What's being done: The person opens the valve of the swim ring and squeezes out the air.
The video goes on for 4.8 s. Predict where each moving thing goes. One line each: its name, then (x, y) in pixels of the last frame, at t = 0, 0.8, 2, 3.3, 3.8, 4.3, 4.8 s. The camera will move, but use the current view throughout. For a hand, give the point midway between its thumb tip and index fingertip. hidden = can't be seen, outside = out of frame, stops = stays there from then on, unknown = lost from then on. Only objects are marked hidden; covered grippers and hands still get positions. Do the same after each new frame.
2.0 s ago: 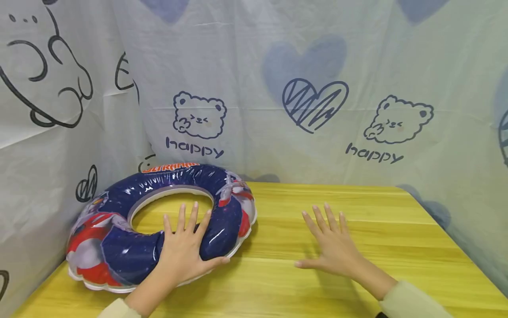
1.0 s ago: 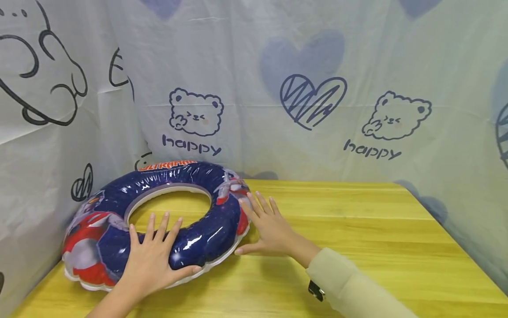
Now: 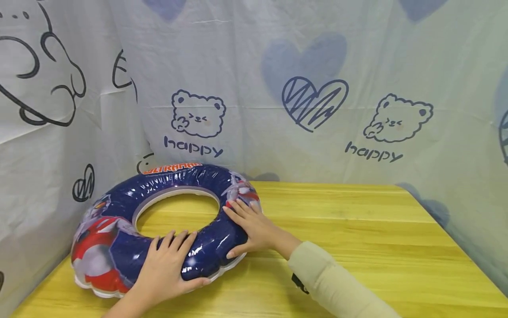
inflatable swim ring, navy and white: (169, 227) (188, 227) (215, 228) (247, 232) (261, 233) (273, 236) (287, 239)
left hand: (205, 251) (218, 252) (211, 250) (207, 253) (207, 250) (209, 247) (216, 249)
right hand: (227, 227) (240, 233) (265, 238) (297, 242) (312, 245) (327, 249) (341, 254)

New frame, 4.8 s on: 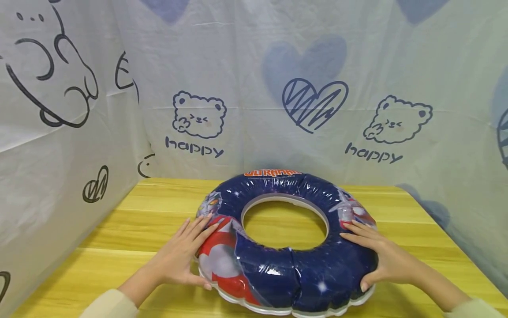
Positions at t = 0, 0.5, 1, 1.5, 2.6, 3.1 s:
inflatable swim ring, navy and white: (287, 239) (294, 241) (293, 241) (293, 241) (300, 217) (305, 188)
left hand: (217, 249) (223, 249) (214, 239) (211, 235) (201, 198) (212, 202)
right hand: (341, 255) (349, 257) (374, 237) (376, 237) (390, 186) (399, 160)

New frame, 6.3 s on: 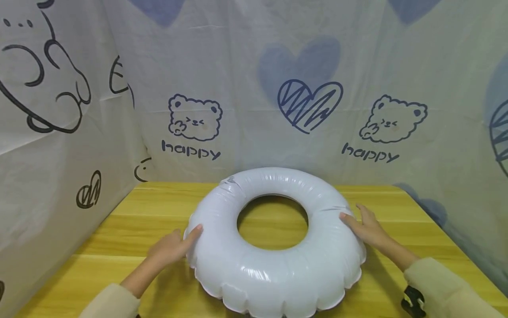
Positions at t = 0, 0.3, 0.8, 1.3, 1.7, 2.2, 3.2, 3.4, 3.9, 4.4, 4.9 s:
left hand: (194, 228) (204, 213) (230, 230) (231, 235) (233, 240) (235, 245) (249, 259) (253, 263) (260, 271) (266, 276) (245, 250)
right hand: (342, 206) (331, 205) (300, 239) (298, 252) (304, 252) (311, 244) (323, 228) (326, 224) (328, 215) (327, 208) (316, 219)

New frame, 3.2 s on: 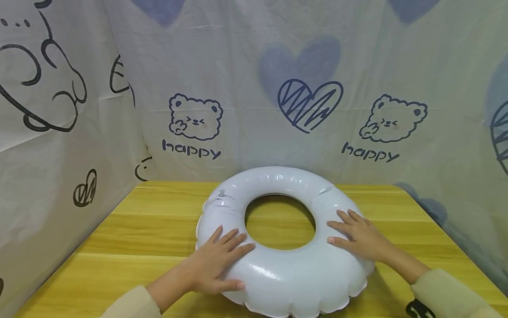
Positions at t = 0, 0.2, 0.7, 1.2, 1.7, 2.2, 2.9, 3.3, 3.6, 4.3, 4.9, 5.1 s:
inflatable swim ring, navy and white: (283, 238) (283, 238) (281, 238) (278, 237) (278, 237) (279, 237) (276, 235) stops
left hand: (249, 258) (253, 262) (260, 269) (266, 274) (245, 249) (237, 242) (241, 250) (249, 260) (256, 266) (275, 283) (246, 241) (245, 240)
right hand: (323, 227) (326, 223) (328, 214) (327, 207) (315, 218) (296, 252) (307, 248) (320, 240) (325, 232) (336, 222) (321, 223) (310, 231)

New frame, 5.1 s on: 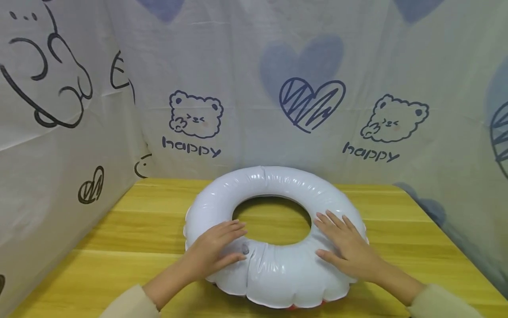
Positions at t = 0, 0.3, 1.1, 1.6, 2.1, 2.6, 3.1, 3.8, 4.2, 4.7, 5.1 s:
left hand: (245, 239) (247, 242) (248, 243) (246, 243) (245, 236) (234, 228) (238, 236) (245, 244) (249, 246) (257, 244) (261, 246)
right hand: (310, 231) (298, 243) (293, 254) (294, 255) (295, 256) (298, 252) (309, 245) (320, 236) (324, 231) (303, 234) (293, 241)

